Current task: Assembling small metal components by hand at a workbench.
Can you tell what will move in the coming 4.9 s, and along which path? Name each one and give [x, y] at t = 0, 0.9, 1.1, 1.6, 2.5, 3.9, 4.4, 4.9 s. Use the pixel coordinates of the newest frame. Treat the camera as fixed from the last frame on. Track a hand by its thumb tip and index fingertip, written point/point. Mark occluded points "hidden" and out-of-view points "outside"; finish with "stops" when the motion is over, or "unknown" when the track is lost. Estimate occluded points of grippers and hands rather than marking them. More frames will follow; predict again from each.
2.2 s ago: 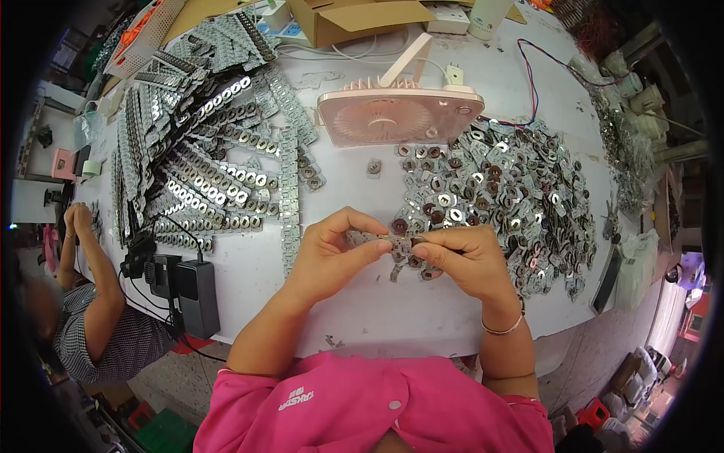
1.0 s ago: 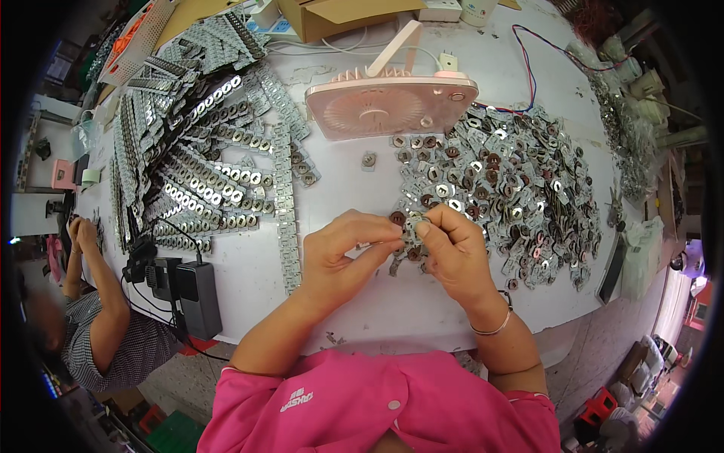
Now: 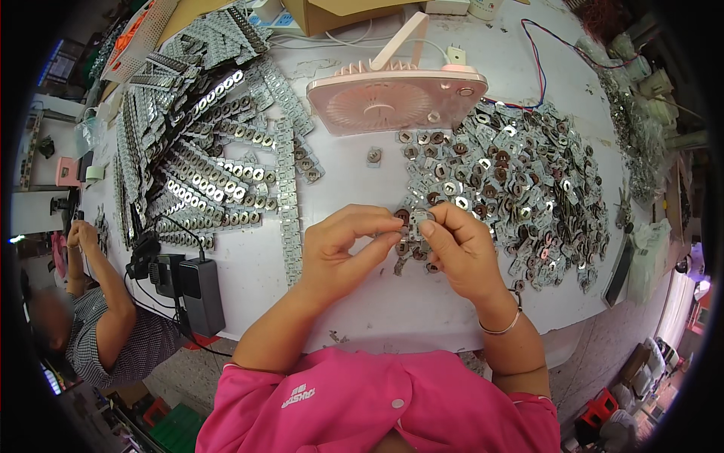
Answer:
short stamped metal strip: [407, 226] [402, 228] [401, 253] [407, 229] [405, 242] [373, 244] [406, 212] hidden
long stamped metal strip: [288, 203] [288, 203] [288, 203] [288, 203] [288, 203] [288, 219] [299, 252] [357, 263]
left hand: [391, 239]/[393, 221] [391, 234]/[392, 220] [389, 253]/[392, 240] [385, 237]/[393, 224] [390, 250]/[398, 231] [298, 182]/[270, 132] [271, 235]/[205, 206] [348, 270]/[355, 249]
right hand: [422, 225]/[420, 233] [420, 236]/[413, 229] [414, 254]/[410, 258] [414, 234]/[415, 241] [414, 251]/[412, 254] [380, 283]/[381, 274] [403, 246]/[410, 244] [408, 250]/[407, 256]

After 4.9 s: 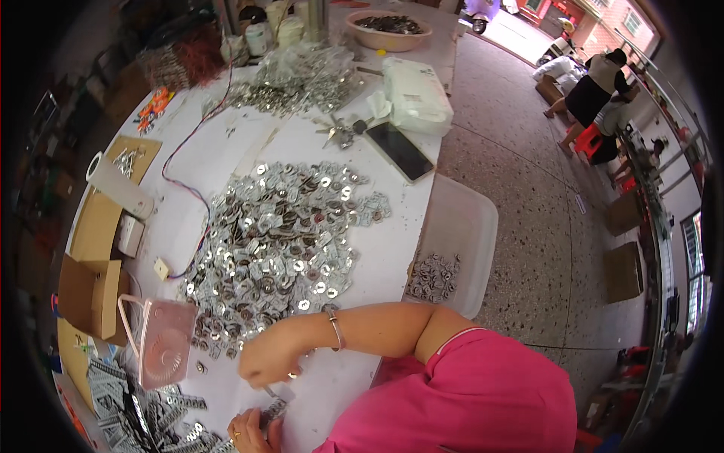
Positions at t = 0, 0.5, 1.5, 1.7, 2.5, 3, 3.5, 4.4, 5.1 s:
long stamped metal strip: [269, 413] [216, 388] [231, 410] [230, 415] [224, 432] [231, 436] [236, 439] [224, 423] [228, 426]
left hand: [271, 421]/[254, 411] [215, 393]/[221, 390] [228, 407]/[239, 409] [231, 402]/[226, 395] [239, 391]/[224, 380] [251, 404]/[252, 407] [259, 416]/[261, 412] [248, 393]/[228, 376] [248, 401]/[246, 396]
right hand: [264, 383]/[276, 381] [227, 377]/[237, 369] [225, 402]/[241, 402] [224, 377]/[228, 372] [240, 360]/[248, 356] [253, 385]/[260, 382] [254, 396]/[263, 400] [240, 364]/[248, 361] [247, 376]/[245, 375]

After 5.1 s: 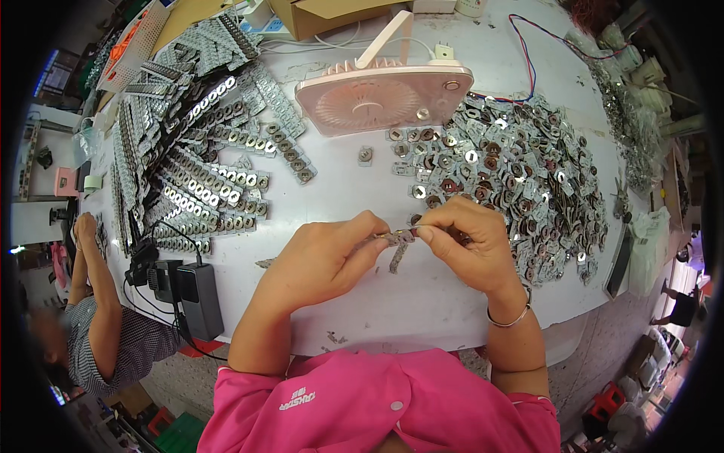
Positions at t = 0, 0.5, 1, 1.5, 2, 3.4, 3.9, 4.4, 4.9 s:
long stamped metal strip: [339, 247] [358, 264] [341, 242] [346, 246] [347, 242] [352, 258] [340, 245] [351, 246] [369, 248]
left hand: [379, 246]/[379, 237] [382, 271]/[386, 262] [387, 235]/[388, 225] [387, 233]/[391, 221] [384, 241]/[392, 225] [351, 258]/[347, 266] [379, 246]/[383, 238] [386, 237]/[394, 216] [379, 255]/[377, 246]
right hand: [423, 235]/[421, 231] [411, 251]/[409, 256] [418, 227]/[424, 233] [418, 224]/[424, 228] [415, 221]/[420, 228] [381, 256]/[378, 264] [405, 232]/[410, 234] [417, 216]/[414, 222] [408, 245]/[405, 244]

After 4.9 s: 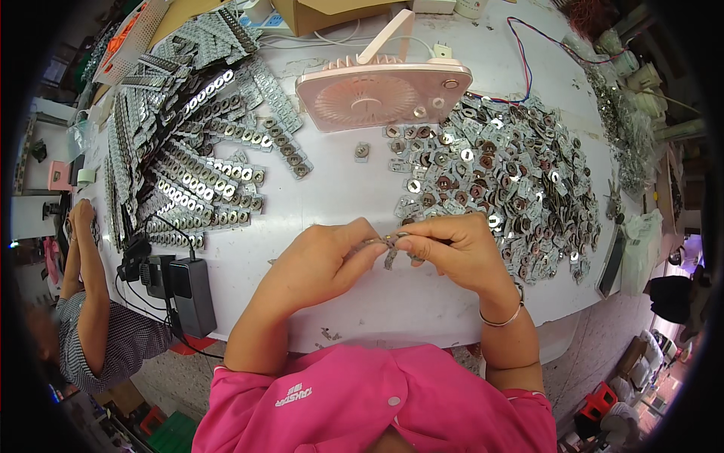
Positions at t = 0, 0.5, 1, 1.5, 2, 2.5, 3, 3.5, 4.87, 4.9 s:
long stamped metal strip: [364, 245] [378, 234] [366, 230] [374, 240] [382, 235] [390, 225] [381, 229] [366, 253] [400, 214] [406, 215]
left hand: [374, 251]/[373, 243] [381, 241]/[386, 230] [383, 237]/[394, 218] [376, 249]/[373, 242] [382, 245]/[384, 236] [376, 235]/[384, 217] [370, 240]/[378, 220] [371, 260]/[368, 260] [398, 230]/[399, 202] [404, 228]/[404, 198]
right hand: [404, 242]/[401, 241] [409, 224]/[410, 230] [412, 221]/[415, 231] [410, 244]/[408, 243] [404, 229]/[405, 233] [410, 222]/[410, 231] [406, 234]/[400, 224] [406, 248]/[400, 255] [421, 211]/[421, 215] [422, 211]/[422, 213]

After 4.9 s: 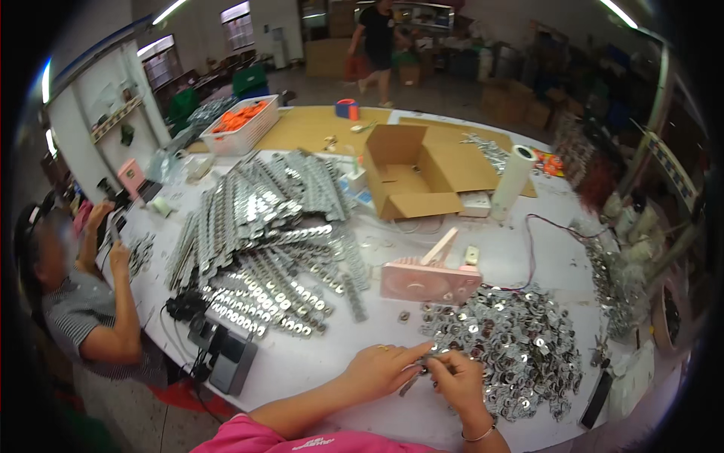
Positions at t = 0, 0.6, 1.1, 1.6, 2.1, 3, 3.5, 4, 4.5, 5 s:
long stamped metal strip: [421, 361] [418, 363] [401, 374] [393, 372] [407, 363] [424, 357] [411, 358] [382, 369] [386, 361] [418, 362]
left hand: [418, 369]/[422, 350] [409, 369]/[413, 355] [393, 378]/[394, 370] [393, 380]/[394, 381] [398, 368]/[403, 359] [410, 361]/[415, 353] [395, 363]/[404, 355] [374, 371]/[375, 362] [381, 362]/[386, 353] [405, 365]/[412, 357]
right hand: [432, 361]/[432, 363] [429, 367]/[429, 362] [417, 376]/[414, 374] [407, 375]/[404, 378] [415, 366]/[417, 364] [434, 359]/[431, 366] [438, 355]/[442, 354] [400, 372]/[400, 382] [415, 358]/[419, 361] [430, 361]/[427, 367]

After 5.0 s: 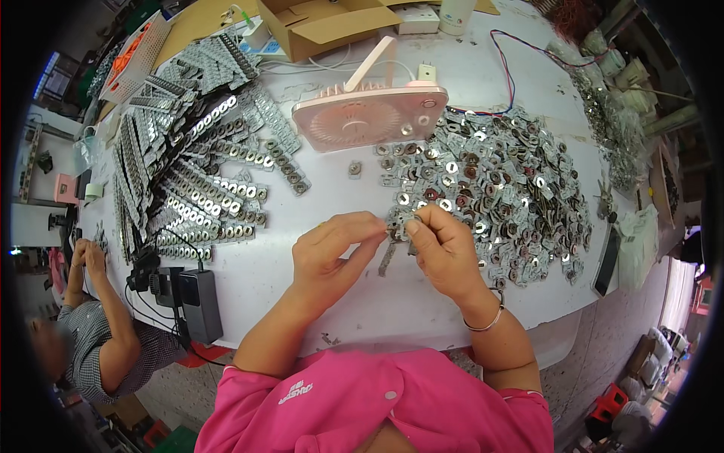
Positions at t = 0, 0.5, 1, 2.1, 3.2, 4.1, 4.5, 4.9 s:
long stamped metal strip: [391, 229] [398, 230] [391, 225] [354, 231] [362, 237] [367, 235] [368, 241] [366, 247]
left hand: [375, 237]/[380, 226] [382, 238]/[388, 227] [374, 237]/[381, 227] [348, 228]/[345, 222] [367, 245]/[363, 231] [380, 236]/[384, 221] [376, 243]/[376, 231] [374, 250]/[370, 239]
right hand: [409, 225]/[407, 233] [414, 229]/[415, 233] [409, 222]/[416, 225] [377, 235]/[381, 248] [401, 221]/[395, 228] [422, 212]/[430, 215] [405, 243]/[401, 246] [398, 246]/[392, 252]

